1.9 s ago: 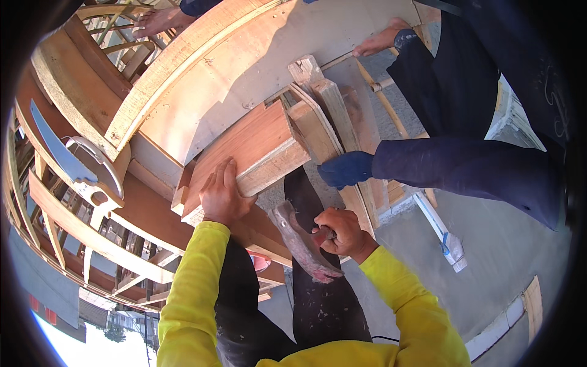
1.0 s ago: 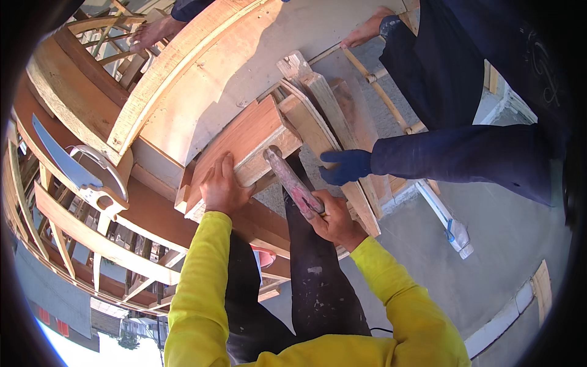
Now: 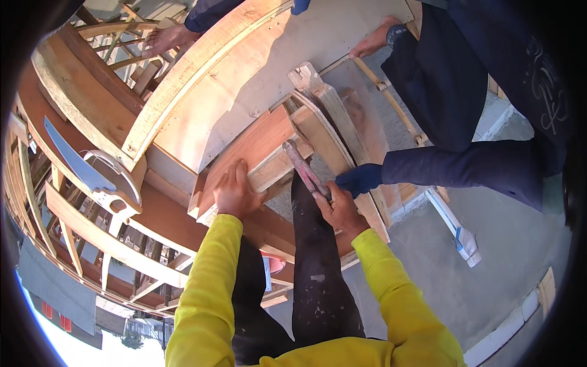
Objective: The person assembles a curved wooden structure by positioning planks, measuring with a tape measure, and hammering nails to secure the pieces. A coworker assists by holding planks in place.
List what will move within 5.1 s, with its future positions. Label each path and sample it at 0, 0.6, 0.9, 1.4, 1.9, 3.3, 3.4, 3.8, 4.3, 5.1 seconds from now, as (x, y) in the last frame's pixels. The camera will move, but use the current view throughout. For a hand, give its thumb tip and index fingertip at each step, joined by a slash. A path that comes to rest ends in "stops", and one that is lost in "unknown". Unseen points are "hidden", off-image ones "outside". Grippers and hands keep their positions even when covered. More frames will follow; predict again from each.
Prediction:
red claw hammer with black and yellow grip: (307, 172) (311, 171) (313, 171) (343, 193) (313, 194) (225, 217) (220, 188) (222, 210) (233, 225) (326, 156)
plywood panel with timber edge batten: (255, 161) (254, 158) (252, 159) (257, 155) (244, 167) (243, 158) (236, 162) (237, 165) (240, 161) (250, 157)
left hand: (262, 187)/(244, 160) (260, 181)/(242, 152) (260, 187)/(243, 158) (260, 182)/(244, 155) (272, 169)/(247, 147) (276, 150)/(265, 142) (271, 153)/(257, 145) (269, 158)/(257, 148) (274, 160)/(257, 146) (250, 177)/(232, 154)
right hand: (315, 195)/(321, 189) (317, 193)/(324, 183) (318, 202)/(324, 194) (324, 201)/(326, 193) (323, 217)/(324, 203) (231, 216)/(219, 200) (226, 181)/(216, 166) (229, 200)/(216, 184) (243, 236)/(239, 218) (327, 183)/(332, 176)

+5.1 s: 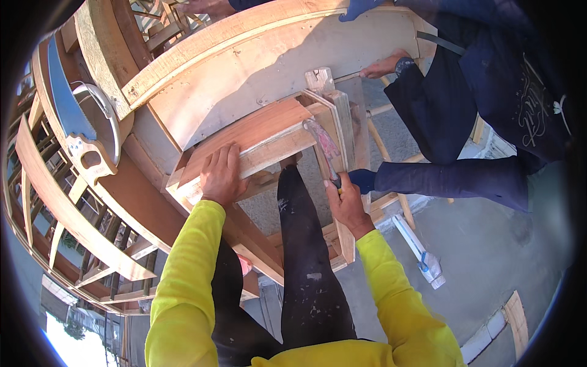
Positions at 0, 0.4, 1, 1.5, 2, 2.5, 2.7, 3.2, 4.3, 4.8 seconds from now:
red claw hammer with black and yellow grip: (328, 158) (321, 159) (322, 165) (314, 168) (339, 158) (306, 170) (278, 169) (240, 187) (207, 194) (196, 218)
plywood panel with timber edge batten: (251, 145) (249, 145) (253, 142) (247, 144) (242, 146) (235, 156) stops
left hand: (244, 166)/(235, 137) (239, 168)/(232, 138) (241, 176)/(234, 146) (244, 179)/(236, 149) (258, 176)/(252, 140) (203, 194)/(168, 163) (211, 191)/(177, 164) (208, 179)/(179, 161) (209, 175)/(184, 158) (202, 168)/(177, 152)
right hand: (325, 184)/(330, 179) (318, 176)/(325, 174) (313, 202)/(321, 193) (311, 189)/(316, 187) (326, 174)/(325, 176) (299, 193)/(305, 183) (288, 186)/(287, 172) (263, 209)/(263, 192) (230, 219)/(236, 207) (218, 238)/(223, 220)

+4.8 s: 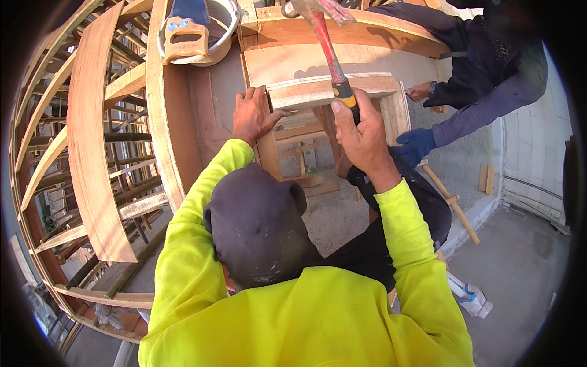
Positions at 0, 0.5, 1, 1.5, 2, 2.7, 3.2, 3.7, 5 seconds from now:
red claw hammer with black and yellow grip: (330, 57) (363, 68) (410, 81) (428, 79) (421, 92) (454, 78) (423, 68) (507, 117) (432, 107)
left hand: (282, 111)/(266, 85) (280, 114)/(264, 85) (276, 112)/(261, 83) (278, 108)/(263, 79) (278, 108)/(265, 79) (276, 111)/(263, 83) (278, 113)/(264, 87) (271, 115)/(259, 88) (271, 111)/(261, 84)
right hand: (334, 100)/(341, 91) (368, 110)/(372, 104) (403, 109)/(404, 113) (416, 103)/(414, 106) (409, 115)/(407, 122) (412, 100)/(401, 86) (366, 103)/(367, 102) (450, 105)/(443, 100) (422, 109)/(414, 116)

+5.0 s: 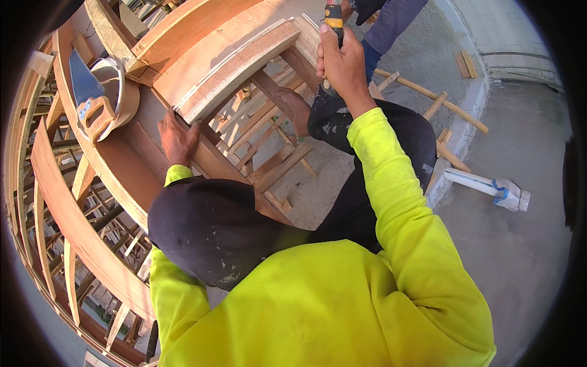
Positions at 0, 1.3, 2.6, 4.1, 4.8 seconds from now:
red claw hammer with black and yellow grip: (333, 18) (272, 105) (242, 110) (293, 78) (333, 43)
plywood panel with timber edge batten: (235, 68) (235, 68) (235, 68) (249, 57) (257, 53)
left hand: (197, 123)/(174, 107) (175, 127)/(158, 103) (184, 128)/(170, 107) (216, 100)/(206, 61) (231, 100)/(219, 62)
right hand: (321, 28)/(321, 40) (264, 109)/(256, 118) (240, 109)/(231, 114) (281, 112)/(292, 105) (315, 78)/(326, 76)

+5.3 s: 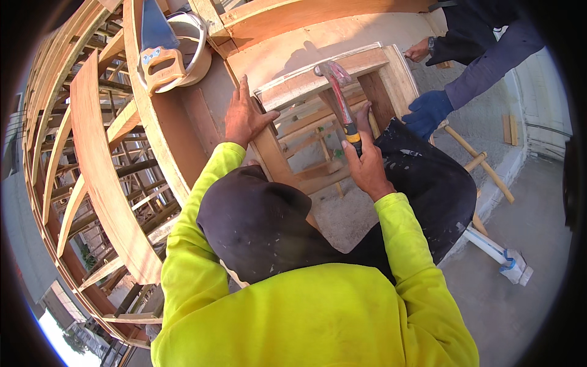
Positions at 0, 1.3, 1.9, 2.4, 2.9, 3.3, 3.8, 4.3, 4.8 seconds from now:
red claw hammer with black and yellow grip: (342, 106) (331, 99) (327, 151) (322, 175) (328, 181) (324, 180) (329, 192) (316, 182) (308, 165)
left hand: (274, 113)/(243, 75) (264, 110)/(248, 85) (270, 115)/(254, 89) (278, 134)/(261, 101) (278, 137)/(262, 100) (278, 135)/(260, 101) (280, 134)/(259, 102) (276, 125)/(255, 99) (255, 118)/(223, 118)
right hand: (347, 141)/(351, 126) (329, 136)/(339, 128) (323, 159)/(319, 168) (322, 162)/(316, 166) (327, 174)/(321, 175) (322, 164)/(316, 165) (331, 183)/(322, 184) (318, 168)/(311, 171) (311, 146)/(305, 150)

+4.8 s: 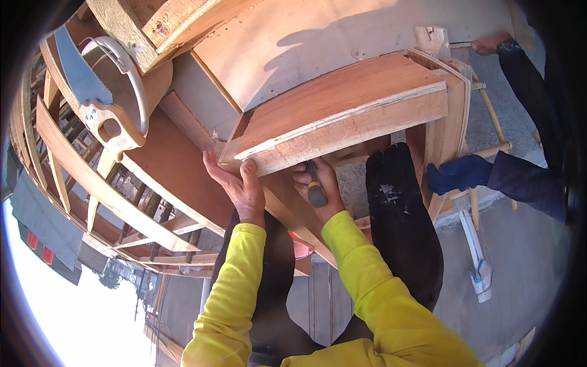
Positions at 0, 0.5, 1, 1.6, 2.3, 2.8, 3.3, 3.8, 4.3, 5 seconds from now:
red claw hammer with black and yellow grip: (312, 176) (310, 183) (380, 238) (472, 221) (427, 142) (422, 149) (417, 145) (421, 131) (443, 147) (539, 292)
plywood panel with timber edge batten: (339, 110) (336, 111) (341, 108) (346, 106) (342, 104) (338, 106) (340, 104) (338, 102) (357, 85) (352, 89)
left hand: (246, 160)/(209, 149) (249, 155)/(208, 150) (238, 152)/(215, 151) (227, 146)/(217, 149) (233, 143)/(221, 146) (230, 149)/(219, 148) (226, 152)/(220, 146) (232, 138)/(235, 140) (300, 103)/(287, 95) (291, 107)/(284, 104)
right hand: (317, 150)/(309, 154) (311, 157)/(300, 162) (364, 270)/(372, 254) (415, 196)/(422, 194) (402, 170)/(405, 171) (401, 168)/(404, 170) (408, 175)/(415, 167) (403, 158)/(411, 153) (427, 174)/(438, 163) (477, 230)/(479, 213)

